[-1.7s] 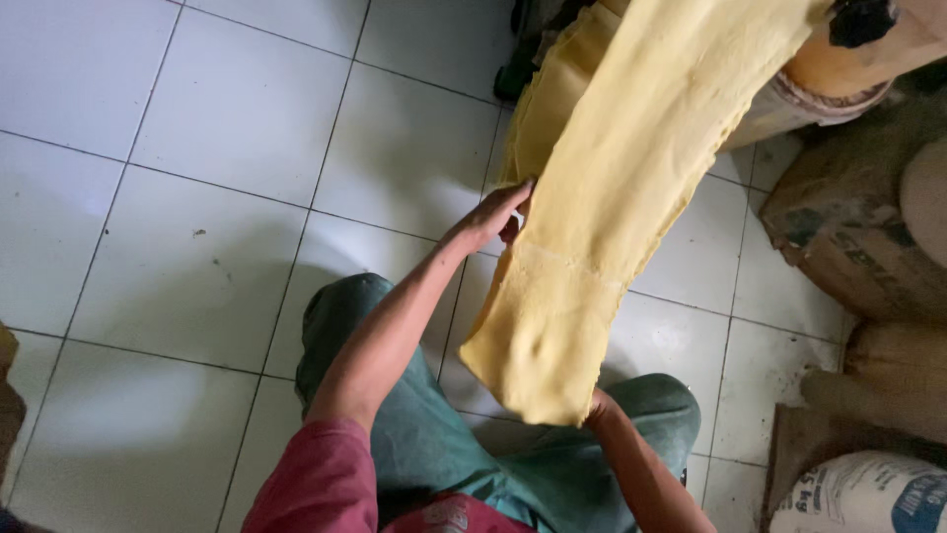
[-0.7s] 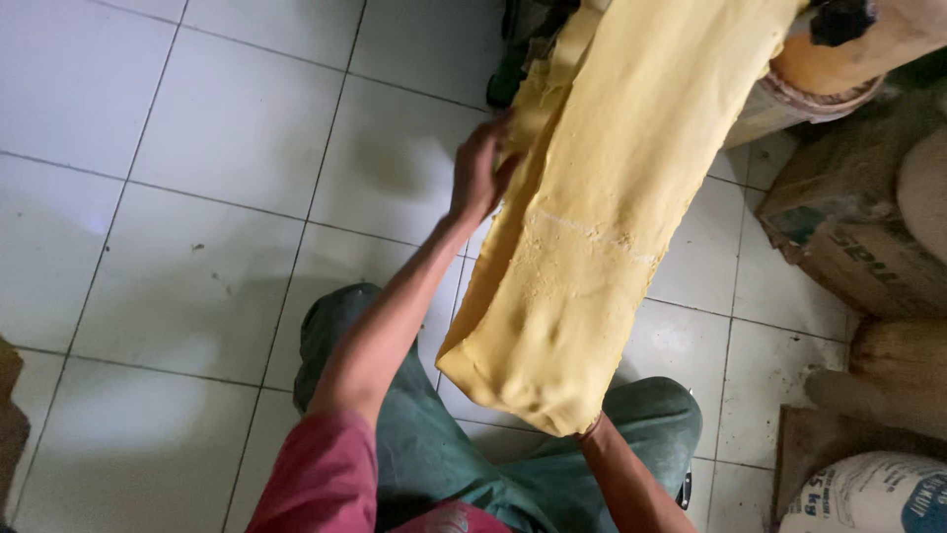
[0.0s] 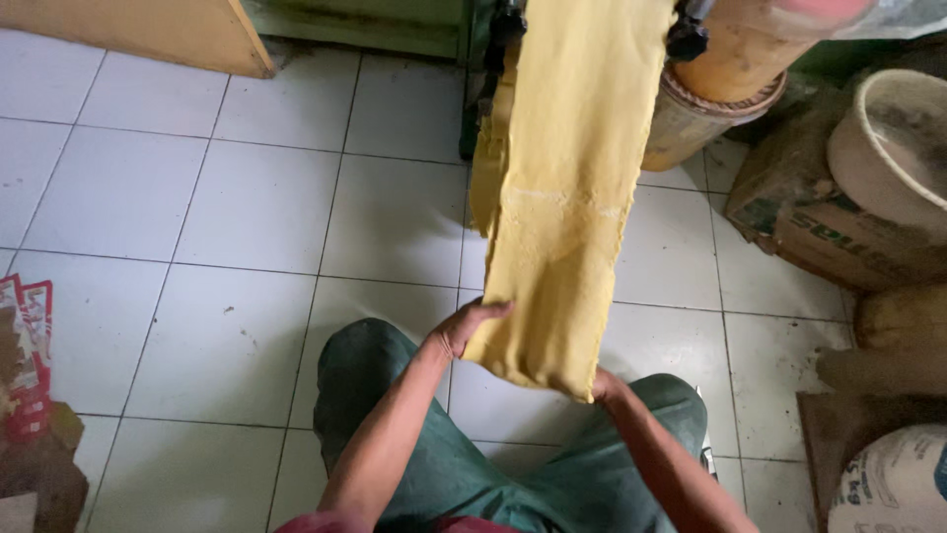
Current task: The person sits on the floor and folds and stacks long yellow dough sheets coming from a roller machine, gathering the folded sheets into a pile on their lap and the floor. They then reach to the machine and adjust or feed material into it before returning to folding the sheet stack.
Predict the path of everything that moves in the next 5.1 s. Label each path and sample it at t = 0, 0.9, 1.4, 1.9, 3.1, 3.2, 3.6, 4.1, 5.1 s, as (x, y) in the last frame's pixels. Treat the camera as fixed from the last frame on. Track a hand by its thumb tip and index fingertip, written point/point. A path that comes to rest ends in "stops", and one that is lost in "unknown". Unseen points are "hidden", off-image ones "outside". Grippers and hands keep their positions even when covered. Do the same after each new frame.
long yellow dough sheet: (565, 192) (554, 164) (557, 149) (561, 138) (603, 154) (604, 149) (600, 136) (574, 126) (548, 146)
left hand: (510, 307)/(526, 305) (508, 316)/(516, 294) (504, 291)/(509, 266) (511, 272)/(514, 243) (546, 92)/(523, 70) (551, 93)/(531, 73) (547, 90)/(538, 77) (497, 154)/(484, 139) (518, 143)/(485, 135)
right hand: (549, 361)/(531, 348) (534, 324)/(516, 306) (536, 298)/(516, 278) (547, 270)/(524, 253) (604, 217)/(588, 202) (605, 207)/(589, 192) (607, 159)/(590, 147) (603, 126)/(586, 120) (597, 117)/(609, 105)

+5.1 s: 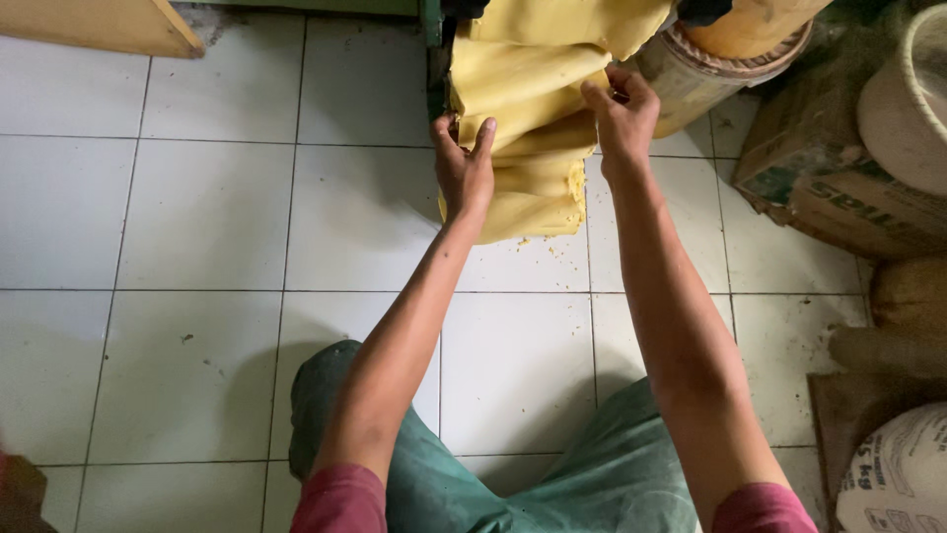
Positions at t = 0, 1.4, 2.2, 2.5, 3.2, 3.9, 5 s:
long yellow dough sheet: (530, 116) (480, 229) stops
left hand: (492, 122)/(453, 111) (483, 473)/(483, 473) (527, 493)/(568, 482) (531, 354)/(555, 323) (455, 365)/(404, 367) (398, 351)/(349, 338) (442, 339)/(397, 316)
right hand: (585, 83)/(599, 65) (503, 479)/(518, 440) (607, 395)/(631, 371) (563, 377)/(616, 390) (560, 276)/(596, 251) (652, 196)/(661, 171) (577, 272)/(577, 251)

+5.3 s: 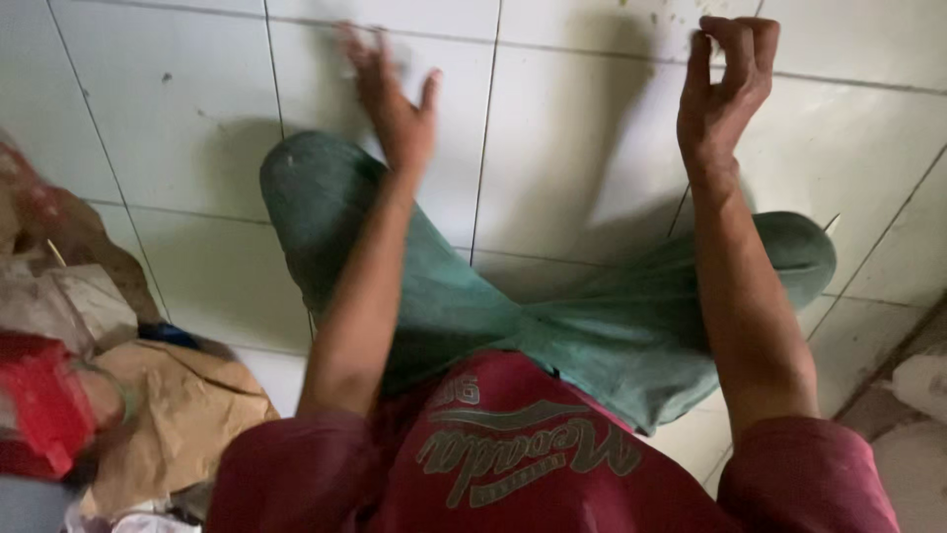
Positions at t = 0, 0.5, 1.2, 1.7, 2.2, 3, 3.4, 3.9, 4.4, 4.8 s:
left hand: (445, 66)/(370, 22) (440, 99)/(334, 54) (432, 96)/(324, 56) (432, 91)/(316, 54) (437, 60)/(323, 40) unknown
right hand: (701, 55)/(698, 34) (579, 128)/(594, 78) (514, 169)/(502, 102) (454, 229)/(426, 179) (643, 42)/(764, 18) (708, 34)/(792, 11) (686, 53)/(767, 16) outside outside unknown

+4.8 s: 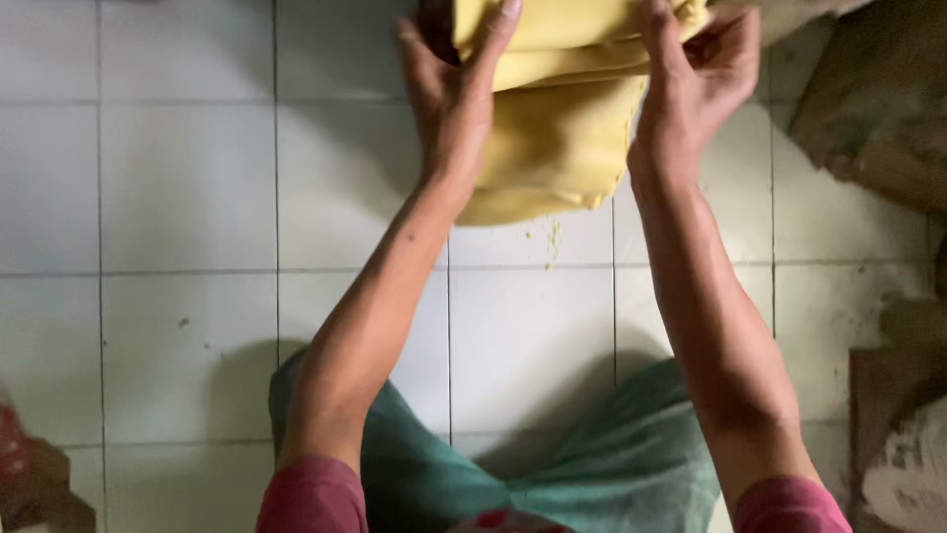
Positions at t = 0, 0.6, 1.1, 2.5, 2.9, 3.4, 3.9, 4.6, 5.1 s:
long yellow dough sheet: (559, 104) (553, 114) (552, 135) (545, 333) (545, 333) (545, 333) (545, 333) (550, 318) (520, 297)
left hand: (513, 21)/(457, 5) (476, 83)/(465, 45) (446, 96)/(466, 95) (390, 278)/(390, 253) (570, 123)/(580, 98) (451, 175)/(456, 150) (481, 200)/(493, 182) (426, 353)/(436, 335) (415, 384)/(425, 374)
right hand: (655, 14)/(693, 31) (622, 132)/(678, 93) (613, 122)/(588, 117) (556, 148)/(569, 125) (512, 196)/(520, 164) (527, 177)/(540, 149) (528, 195)/(515, 195) (590, 204)/(542, 215) (529, 163)/(527, 172)

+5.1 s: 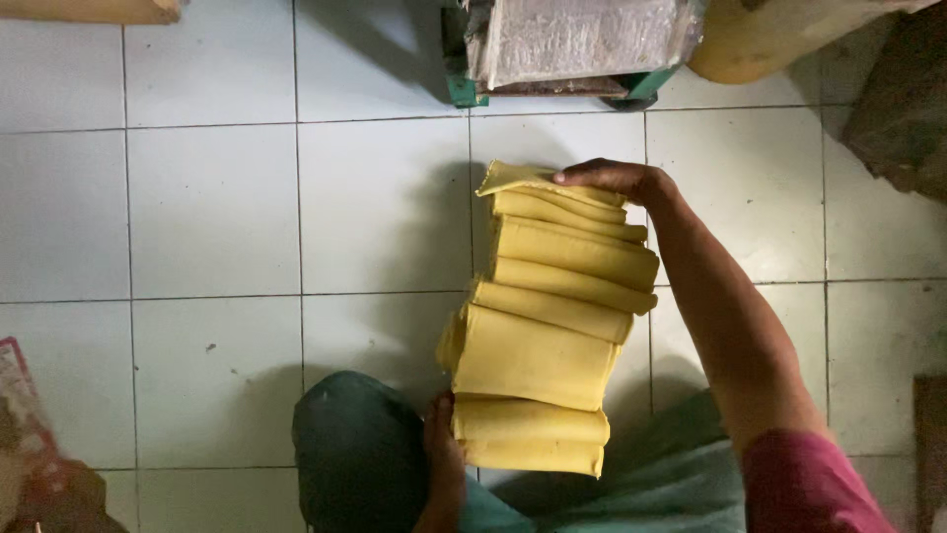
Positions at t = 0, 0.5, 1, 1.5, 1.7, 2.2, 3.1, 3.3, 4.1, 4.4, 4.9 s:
black-handled kitchen knife: (785, 420) (785, 420) (785, 420) (783, 430) (782, 434) (844, 338) (596, 89) (573, 76) (573, 52) (555, 18) (777, 117)
left hand: (439, 404)/(450, 393) (442, 341)/(429, 321) outside outside outside outside outside outside outside outside outside
right hand: (557, 181)/(554, 188) (533, 188)/(539, 150) (527, 157)/(548, 140) (771, 312)/(798, 301) (763, 438)/(791, 433) (794, 332)/(789, 311) (564, 83)/(566, 87) (559, 82)/(562, 86) (541, 43)/(548, 56) (529, 3)/(538, 29) (729, 119)/(697, 139)

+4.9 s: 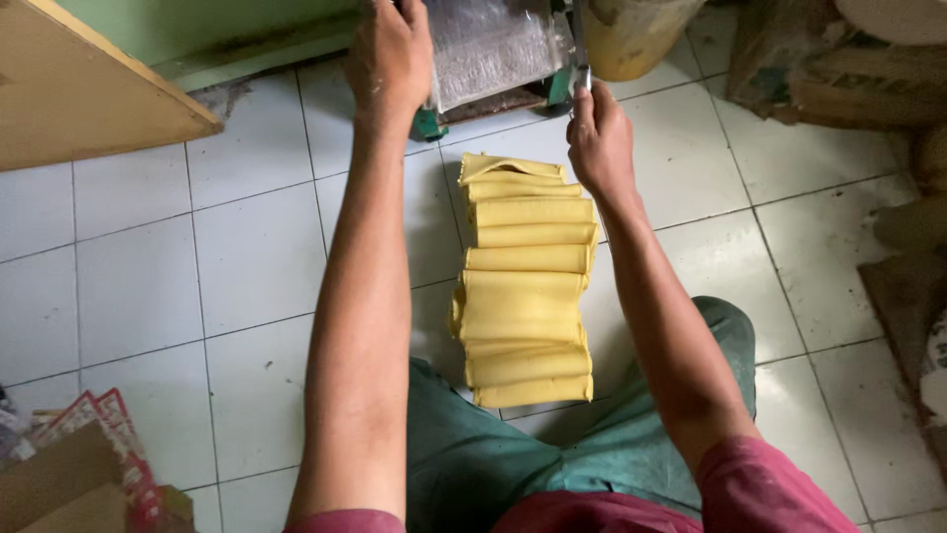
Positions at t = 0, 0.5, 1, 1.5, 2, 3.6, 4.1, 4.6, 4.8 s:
black-handled kitchen knife: (583, 71) (570, 5) hidden hidden hidden hidden hidden hidden (812, 223)
left hand: outside/(397, 11) outside outside outside outside outside (421, 2)/outside (414, 16)/outside (410, 17)/outside
right hand: (585, 90)/(578, 110) (581, 3)/(589, 18) outside unknown

